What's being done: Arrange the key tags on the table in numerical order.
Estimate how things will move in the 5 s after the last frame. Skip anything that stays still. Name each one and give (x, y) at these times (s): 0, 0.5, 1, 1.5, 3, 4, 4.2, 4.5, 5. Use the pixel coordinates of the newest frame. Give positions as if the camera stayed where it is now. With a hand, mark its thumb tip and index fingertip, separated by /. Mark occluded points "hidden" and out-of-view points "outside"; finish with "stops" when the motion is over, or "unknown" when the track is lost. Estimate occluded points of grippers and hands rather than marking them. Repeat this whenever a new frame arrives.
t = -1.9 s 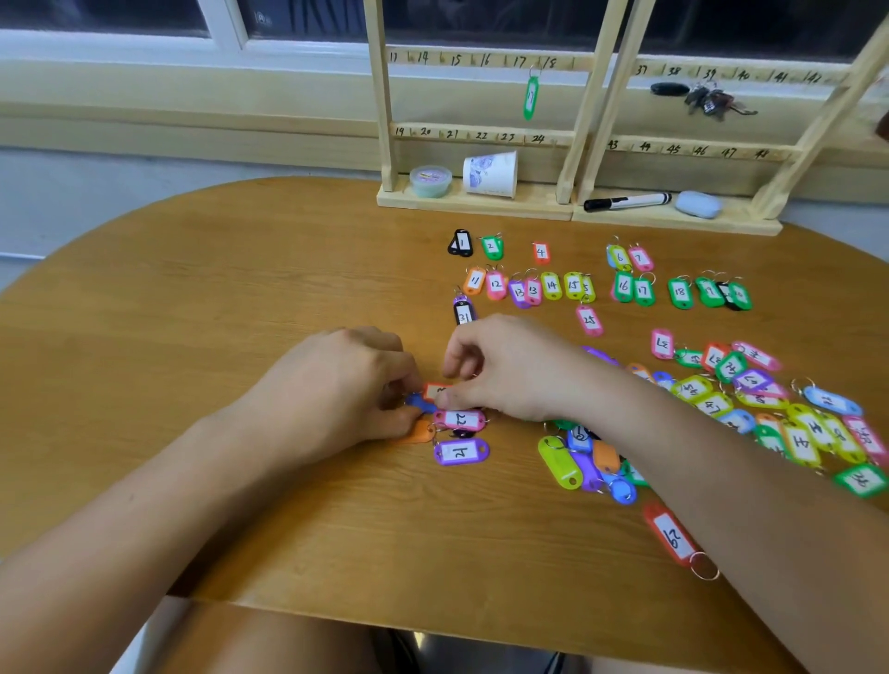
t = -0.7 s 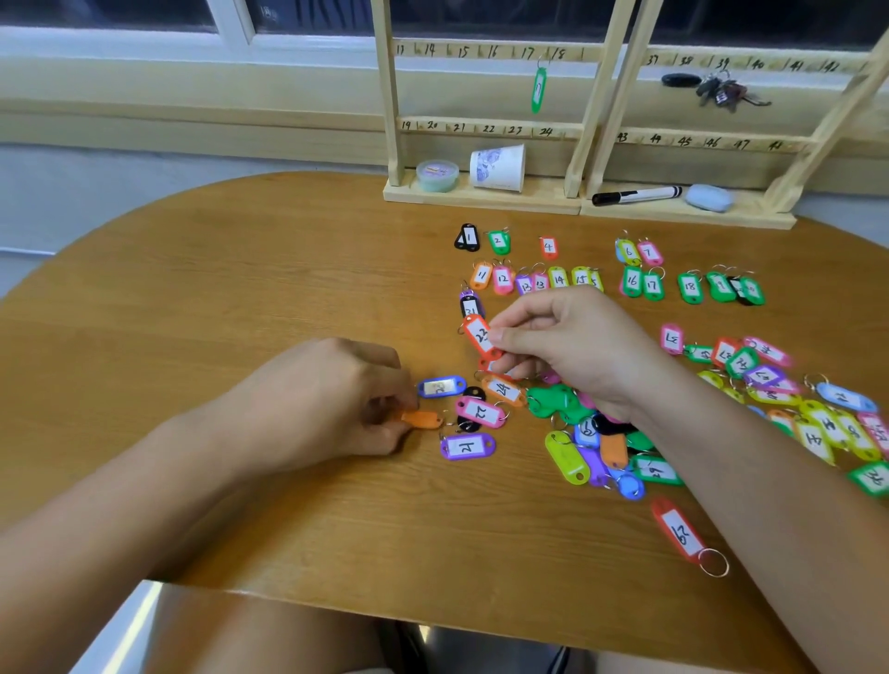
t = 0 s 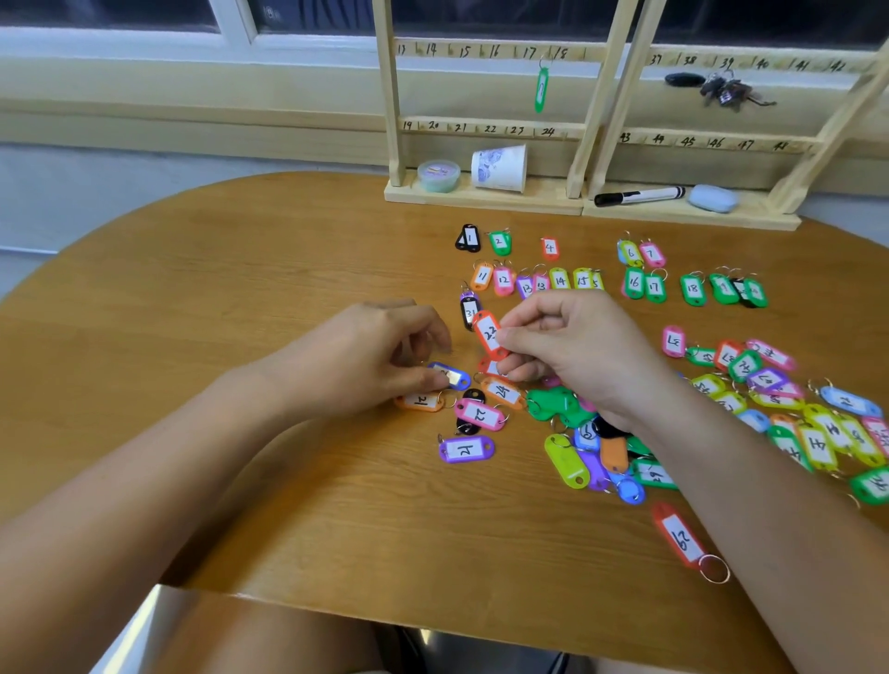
red key tag 23: (490, 335) (500, 333) (536, 301) (529, 303) hidden hidden hidden hidden hidden
blue key tag 23: (450, 377) (457, 375) (489, 316) (486, 289) (511, 319) (534, 309) (537, 311) stops
black key tag 31 stacked with purple tag: (469, 310) (469, 310) (469, 310) (469, 310) (469, 310) (474, 312) (474, 314) (474, 318) (470, 362)
left hand: (446, 379)/(444, 353) (444, 377)/(451, 354) (471, 302)/(474, 312) (461, 290)/(471, 298) (511, 312)/(479, 292) (469, 295)/(465, 289) (481, 300)/(477, 287) (477, 306)/(474, 295) (475, 348)/(470, 341)
right hand: (505, 342)/(505, 340) (516, 340)/(518, 337) (547, 311)/(548, 308) (539, 314)/(543, 310) (523, 323)/(522, 318) (545, 304)/(546, 303) (548, 304)/(550, 304) (549, 310)/(550, 311) (556, 305)/(554, 315)

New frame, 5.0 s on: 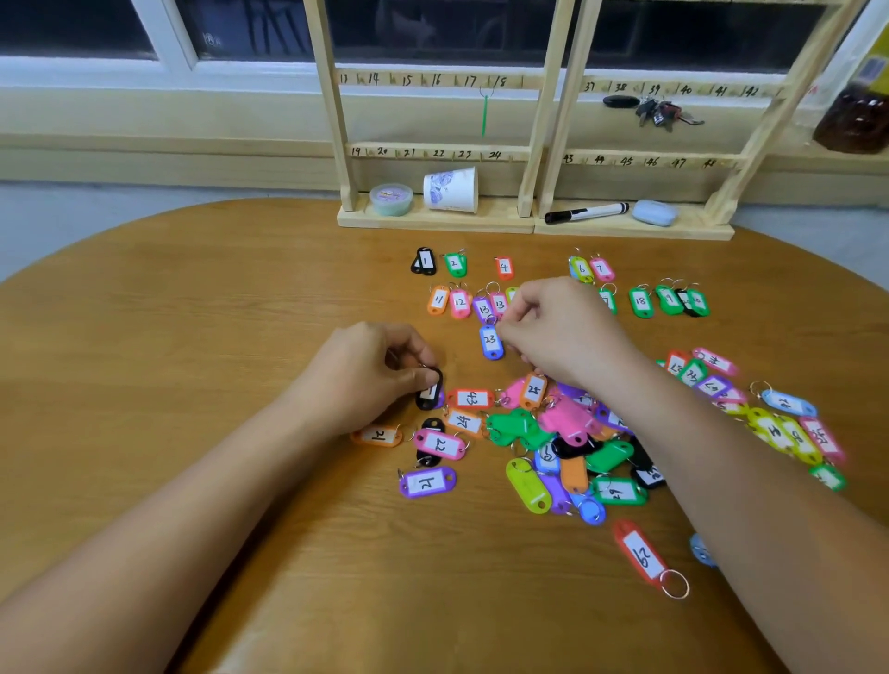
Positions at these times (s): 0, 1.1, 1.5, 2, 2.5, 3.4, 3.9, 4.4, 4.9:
orange key tag 21: (376, 435) (377, 436) (367, 427) (433, 383) (431, 350) (430, 345) stops
pink key tag 22: (440, 445) (436, 442) (453, 426) (474, 409) (496, 375) (460, 343) stops
left hand: (433, 374)/(428, 367) (378, 446)/(379, 426) (363, 424)/(358, 422) (416, 384)/(418, 389) (419, 361)/(422, 347) (449, 335)/(432, 316) (439, 347)/(423, 341) (451, 442)/(420, 429) (422, 443)/(425, 423)
right hand: (511, 327)/(509, 336) (441, 443)/(456, 432) (451, 429)/(461, 433) (480, 393)/(471, 386) (506, 354)/(501, 354) (465, 308)/(455, 308) (491, 384)/(494, 382) (501, 434)/(503, 428) (506, 441)/(510, 430)

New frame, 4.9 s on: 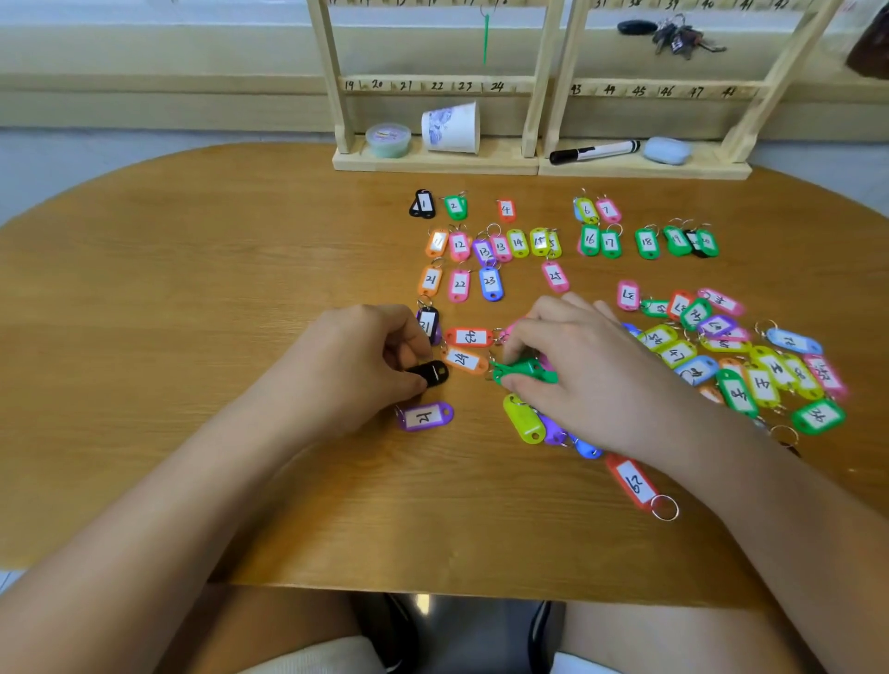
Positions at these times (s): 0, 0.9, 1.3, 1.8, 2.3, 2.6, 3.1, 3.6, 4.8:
purple key tag 21: (426, 416) (423, 413) (415, 427) (420, 419) (435, 405) (458, 376) (483, 331) (496, 318) (433, 274)
black key tag 22: (429, 374) (422, 385) (422, 385) (422, 385) (422, 385) (422, 385) (421, 389) (420, 353) (401, 263)
left hand: (419, 380)/(422, 360) (425, 422)/(419, 400) (413, 430)/(414, 418) (412, 425)/(410, 419) (434, 408)/(433, 397) (417, 337)/(411, 346) (420, 399)/(416, 380) (421, 354)/(426, 350) (402, 254)/(393, 252)
right hand: (503, 378)/(507, 367) (515, 370)/(512, 363) (503, 385)/(508, 380) (486, 380)/(489, 379) (471, 383)/(468, 376) (472, 377)/(473, 368) (506, 338)/(506, 330) (517, 326)/(517, 315) (444, 265)/(447, 263)

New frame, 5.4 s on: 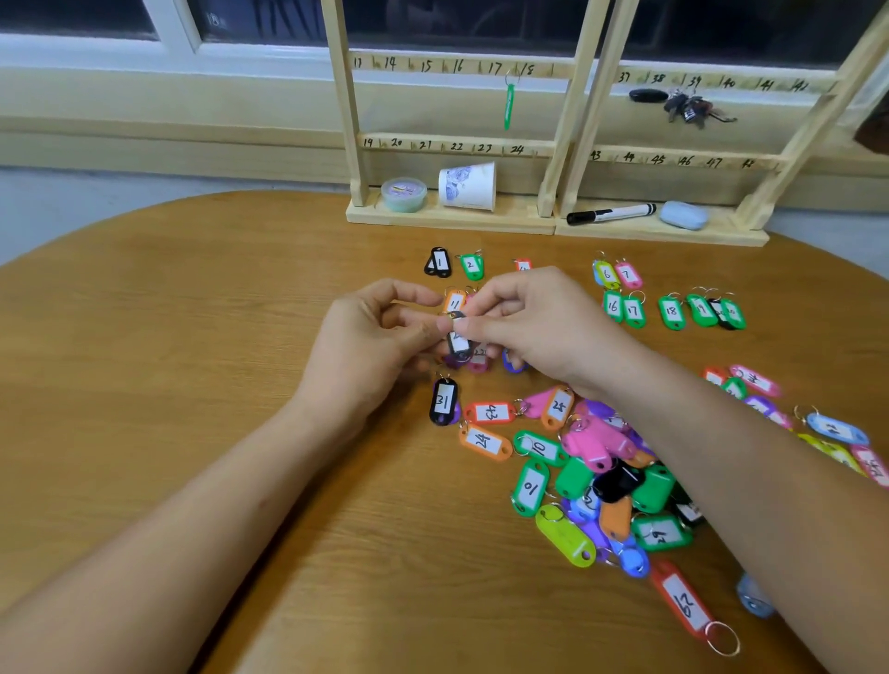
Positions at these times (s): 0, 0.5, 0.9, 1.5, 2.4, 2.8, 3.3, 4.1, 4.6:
black key tag 22: (457, 338) (483, 355) stops
green key tag 10: (539, 447) (539, 447) (539, 447) (543, 452) (528, 389) (519, 379) (521, 375) (727, 273) (721, 270)
green key tag 10: (529, 488) (529, 488) (529, 488) (529, 495) (515, 417) (503, 373) (519, 375) (726, 273) (720, 270)
left hand: (445, 324)/(433, 307) (448, 355)/(444, 349) (455, 377)/(449, 364) (550, 483)/(511, 456) (523, 421)/(521, 416) (512, 386)/(478, 336) (529, 375)/(498, 319) (570, 370)/(561, 361) (567, 381)/(561, 369)
right hand: (459, 325)/(469, 327) (477, 340)/(502, 338) (517, 412)/(523, 416) (548, 462)/(548, 434) (539, 403)/(549, 391) (542, 392)/(543, 381) (537, 387)/(538, 373) (728, 277)/(732, 272) (726, 273)/(732, 273)

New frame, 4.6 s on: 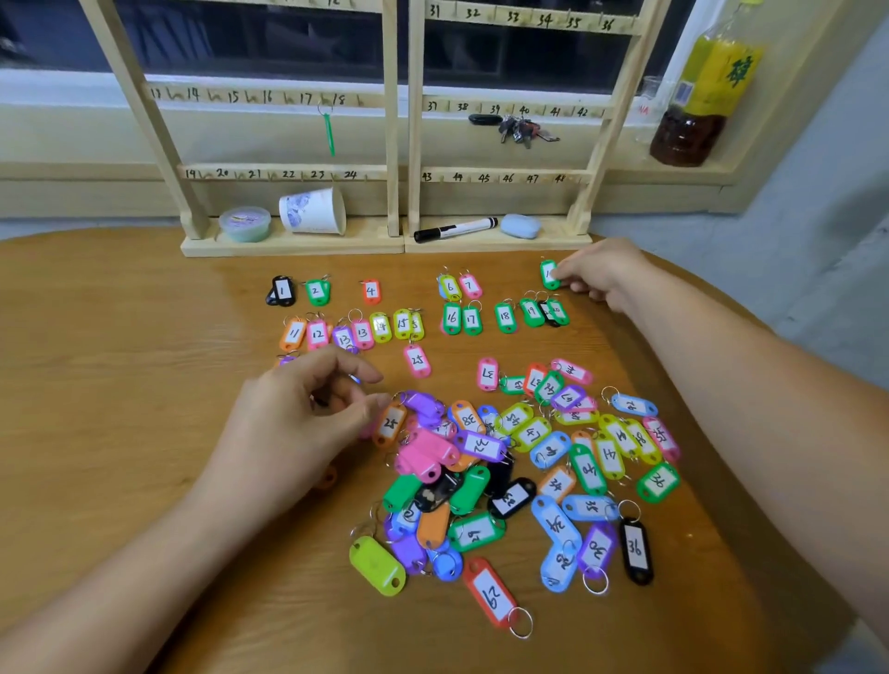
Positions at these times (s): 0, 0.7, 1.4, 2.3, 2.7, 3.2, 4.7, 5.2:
red key tag 29: (490, 592) (490, 592) (490, 592) (487, 610) (483, 614) (466, 622) (468, 616) (462, 554)
yellow key tag 14: (376, 566) (376, 566) (376, 566) (354, 605) (353, 602) (351, 603) (357, 606) (362, 602)
left hand: (381, 400)/(374, 388) (384, 416)/(379, 406) (436, 505)/(454, 470) (365, 627)/(376, 570) (346, 627)/(354, 597) (343, 626)/(358, 599) (369, 620)/(349, 576) (366, 617)/(351, 587)
right hand: (554, 276)/(561, 276) (585, 288)/(577, 287) (591, 527)/(576, 510) (483, 637)/(488, 594) (475, 629)/(476, 608) (512, 599)/(467, 616) (463, 619)/(462, 621) (470, 569)/(479, 572)

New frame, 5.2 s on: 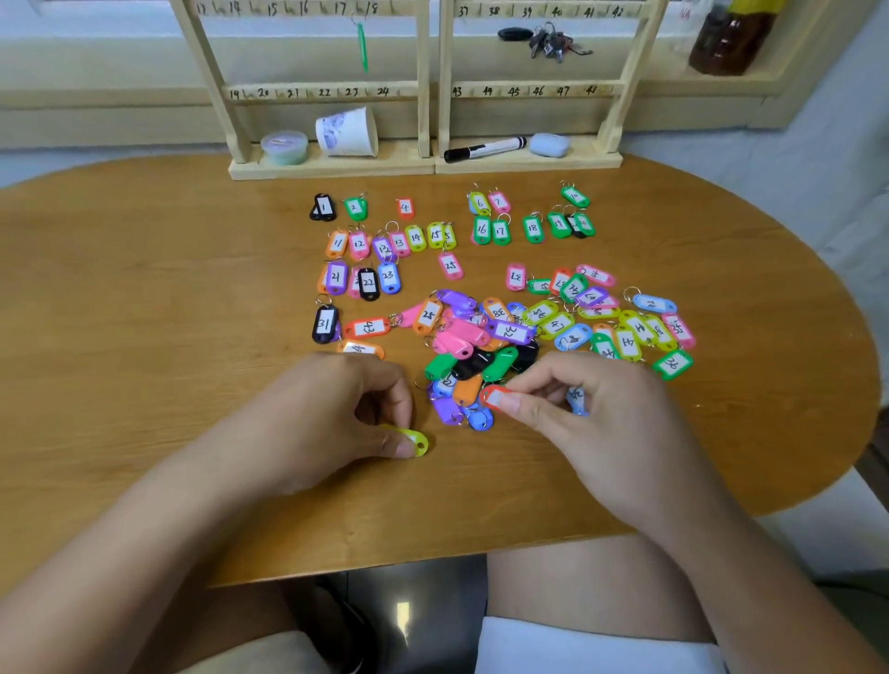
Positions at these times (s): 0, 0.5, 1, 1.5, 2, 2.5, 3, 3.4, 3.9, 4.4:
red key tag 29: (496, 397) (547, 281) (577, 241) (568, 250) (567, 253) (567, 253) (567, 253) (567, 253) (567, 253) hidden
yellow key tag 14: (413, 442) (439, 322) (459, 276) (445, 272) (466, 226) (473, 189) (453, 215) (420, 232) stops
left hand: (417, 449)/(404, 426) (448, 321)/(446, 319) (470, 276)/(441, 229) (450, 244)/(437, 257) (468, 205)/(458, 207) (476, 171)/(466, 173) (462, 202)/(450, 199) (431, 215)/(421, 214) (439, 215)/(439, 208) (452, 292)/(468, 282)
right hand: (503, 405)/(511, 408) (547, 285)/(550, 276) (578, 242)/(586, 236) (572, 245)/(581, 246) (585, 236)/(579, 236) (583, 236)/(578, 233) (583, 236)/(579, 233) (583, 236)/(578, 234) (581, 236)/(571, 229) (524, 270)/(511, 261)

